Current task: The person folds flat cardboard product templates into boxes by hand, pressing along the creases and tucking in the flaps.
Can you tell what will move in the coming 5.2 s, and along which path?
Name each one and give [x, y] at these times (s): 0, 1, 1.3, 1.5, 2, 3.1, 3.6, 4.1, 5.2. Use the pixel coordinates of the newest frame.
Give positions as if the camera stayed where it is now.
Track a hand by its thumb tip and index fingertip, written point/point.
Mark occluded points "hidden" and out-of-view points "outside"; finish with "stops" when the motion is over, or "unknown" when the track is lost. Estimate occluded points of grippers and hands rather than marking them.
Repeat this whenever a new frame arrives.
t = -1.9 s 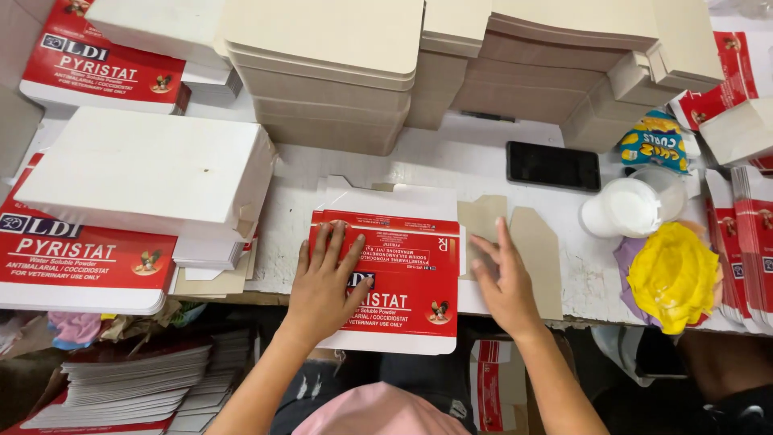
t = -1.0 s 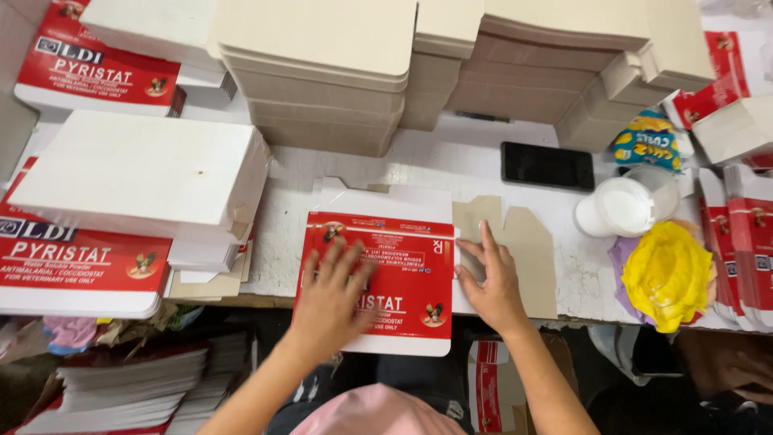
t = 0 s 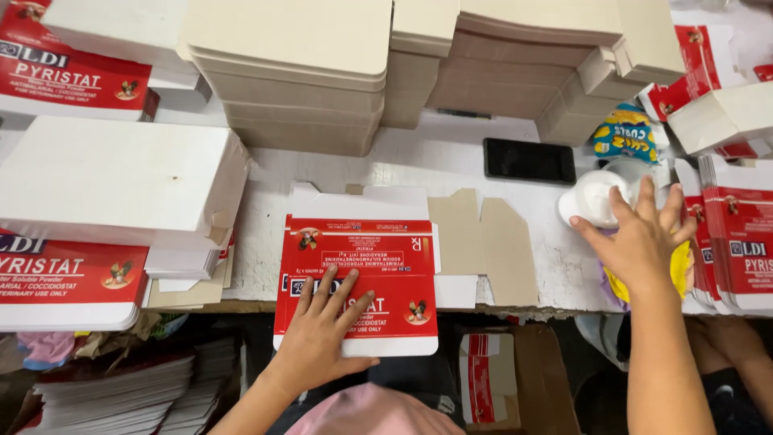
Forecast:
red and white Pyristat carton template: hidden hidden hidden hidden hidden hidden hidden [373, 20] [351, 51]
left hand: [375, 365]/[369, 295] [377, 366]/[369, 296] [378, 363]/[368, 296] [378, 362]/[369, 295] [336, 298]/[315, 254] [330, 299]/[310, 252] [331, 298]/[311, 250] [431, 280]/[430, 241] [435, 279]/[432, 240]
right hand: [575, 226]/[603, 202] [449, 247]/[437, 232] [456, 261]/[438, 250] [462, 286]/[441, 276] [533, 250]/[544, 218] [444, 264]/[458, 224] [443, 263]/[454, 223] [440, 263]/[456, 222] [443, 92]/[436, 44]

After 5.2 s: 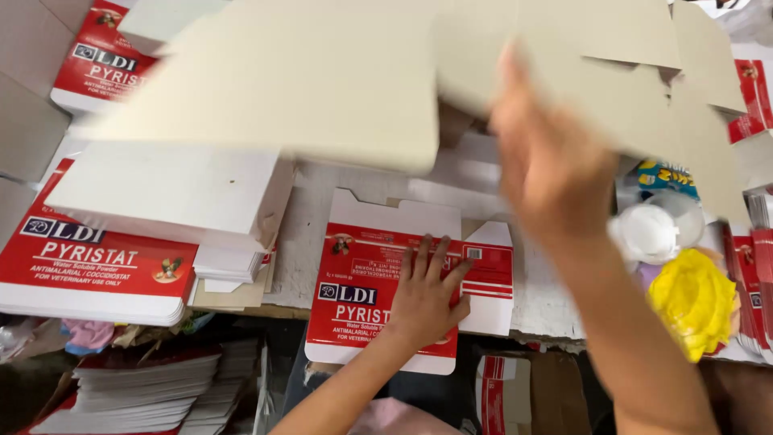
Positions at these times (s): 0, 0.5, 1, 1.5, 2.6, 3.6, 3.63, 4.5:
red and white Pyristat carton template: [403, 283] [413, 348] [417, 332] hidden hidden hidden hidden hidden
red and white Pyristat carton template: [417, 73] [362, 265] [366, 267] [403, 293] [398, 289] stops
left hand: [465, 298]/[465, 258] [464, 301]/[453, 292] [406, 285]/[400, 268] [387, 299]/[367, 249] [379, 293]/[357, 241] [399, 383]/[395, 315] stops
right hand: [505, 118]/[506, 72] [478, 276]/[481, 239] [470, 282]/[498, 247] [487, 272]/[520, 235] [468, 281]/[510, 240] [612, 254]/[642, 235] [611, 253]/[646, 234] [480, 272]/[473, 256]

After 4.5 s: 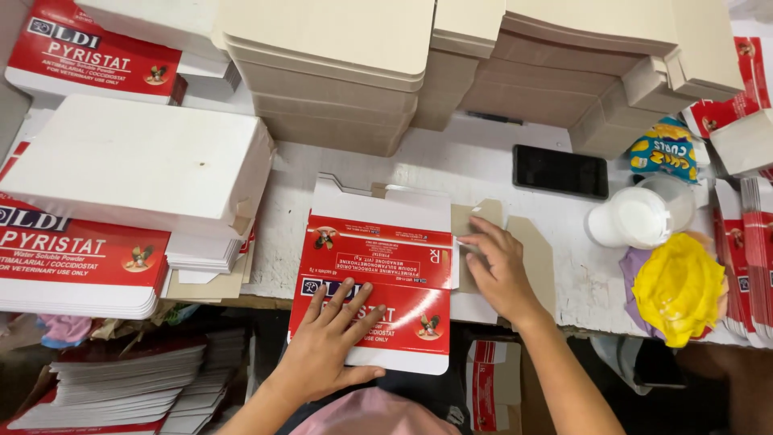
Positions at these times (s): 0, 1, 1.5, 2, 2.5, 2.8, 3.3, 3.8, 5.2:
red and white Pyristat carton template: [384, 275] [383, 277] [391, 271] [389, 278] [390, 279] [392, 274] [395, 276] [390, 280] [398, 327]
red and white Pyristat carton template: hidden hidden hidden hidden hidden hidden [409, 18] hidden [351, 254]
left hand: [386, 373]/[379, 307] [385, 373]/[380, 308] [383, 367]/[382, 308] [383, 372]/[380, 309] [386, 375]/[380, 307] [443, 310]/[434, 266] [457, 294]/[457, 253] [456, 294]/[455, 251] [360, 293]/[349, 238]
right hand: [469, 258]/[461, 243] [510, 290]/[498, 268] [540, 260]/[565, 231] [475, 278]/[489, 235] [469, 282]/[486, 241] [468, 282]/[485, 241] [483, 108]/[502, 43] unknown

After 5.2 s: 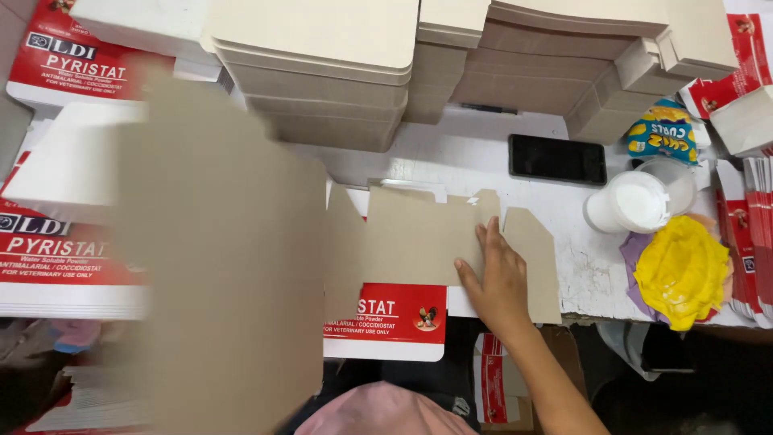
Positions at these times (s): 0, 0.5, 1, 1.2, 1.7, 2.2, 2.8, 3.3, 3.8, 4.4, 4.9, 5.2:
red and white Pyristat carton template: [344, 248] [388, 275] [387, 272] [384, 270] [384, 274] [386, 275] [382, 271] [389, 270] [387, 270] [388, 270] [385, 271] [357, 300]
red and white Pyristat carton template: hidden hidden hidden hidden hidden hidden hidden hidden hidden [386, 24] [348, 136] [322, 215]
left hand: [354, 285]/[340, 232] [363, 291]/[348, 245] [372, 303]/[355, 256] [389, 374]/[380, 301] [389, 369]/[380, 304] [390, 367]/[380, 304] [388, 367]/[380, 304] [360, 300]/[335, 247] [381, 293]/[363, 243] [449, 289]/[449, 247] [448, 289]/[447, 247] [450, 295]/[445, 252]
right hand: [460, 261]/[495, 217] [455, 263]/[499, 215] [453, 261]/[496, 216] [452, 262]/[497, 215] [468, 254]/[452, 234] [479, 299]/[457, 283] [487, 269]/[497, 226] [460, 274]/[478, 234] [461, 273]/[477, 233] [464, 144]/[471, 81] unknown

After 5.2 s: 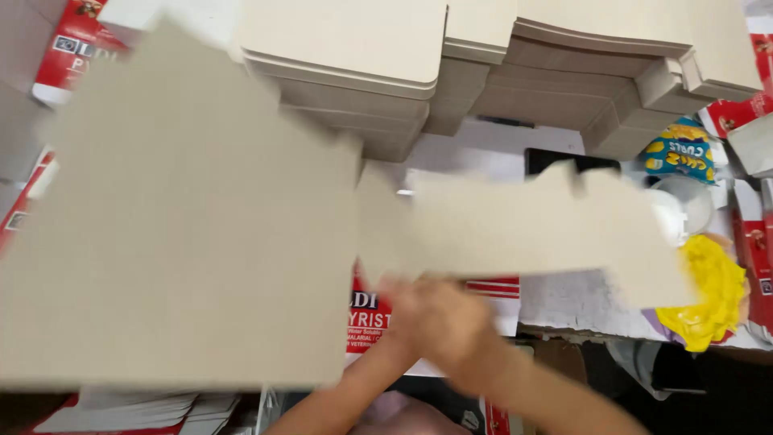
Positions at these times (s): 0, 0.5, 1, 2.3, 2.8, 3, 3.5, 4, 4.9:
red and white Pyristat carton template: [377, 312] [408, 346] [421, 329] hidden hidden hidden hidden hidden hidden
red and white Pyristat carton template: [356, 230] [360, 264] [364, 260] [404, 284] stops
left hand: [471, 310]/[466, 266] [470, 306]/[461, 290] [357, 320]/[349, 290] [401, 341]/[386, 276] [402, 383]/[398, 314] [402, 384]/[399, 313] [403, 386]/[399, 314] stops
right hand: [421, 307]/[401, 273] [474, 276]/[493, 233] [472, 268]/[499, 231] [473, 270]/[516, 224] [616, 237]/[661, 210] [613, 243]/[643, 225] [631, 247]/[653, 228] [497, 271]/[485, 256] [500, 313]/[481, 299]

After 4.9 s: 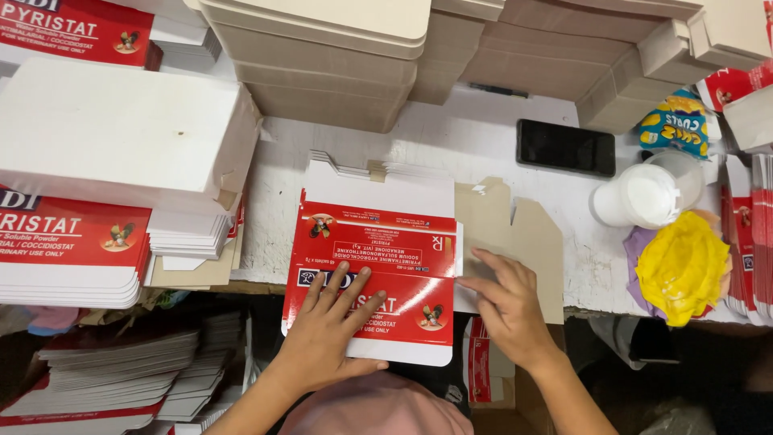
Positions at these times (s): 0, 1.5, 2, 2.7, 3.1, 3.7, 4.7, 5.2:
red and white Pyristat carton template: [386, 263] [386, 263] [389, 266] [385, 285] [389, 336] [404, 317] hidden hidden
red and white Pyristat carton template: hidden hidden outside [354, 154] [334, 250] [347, 240] [388, 265] [383, 267]
left hand: [388, 366]/[380, 294] [456, 284]/[458, 239] [457, 282]/[459, 238] [458, 275]/[446, 234] [458, 285]/[450, 273] [370, 277]/[357, 246] [368, 276]/[358, 230] [387, 368]/[385, 289]
right hand: [485, 293]/[466, 279] [464, 269]/[487, 228] [481, 29]/outside [433, 226]/[421, 203] [469, 247]/[477, 210] [467, 258]/[498, 222] [461, 257]/[514, 213] [461, 255]/[519, 206]

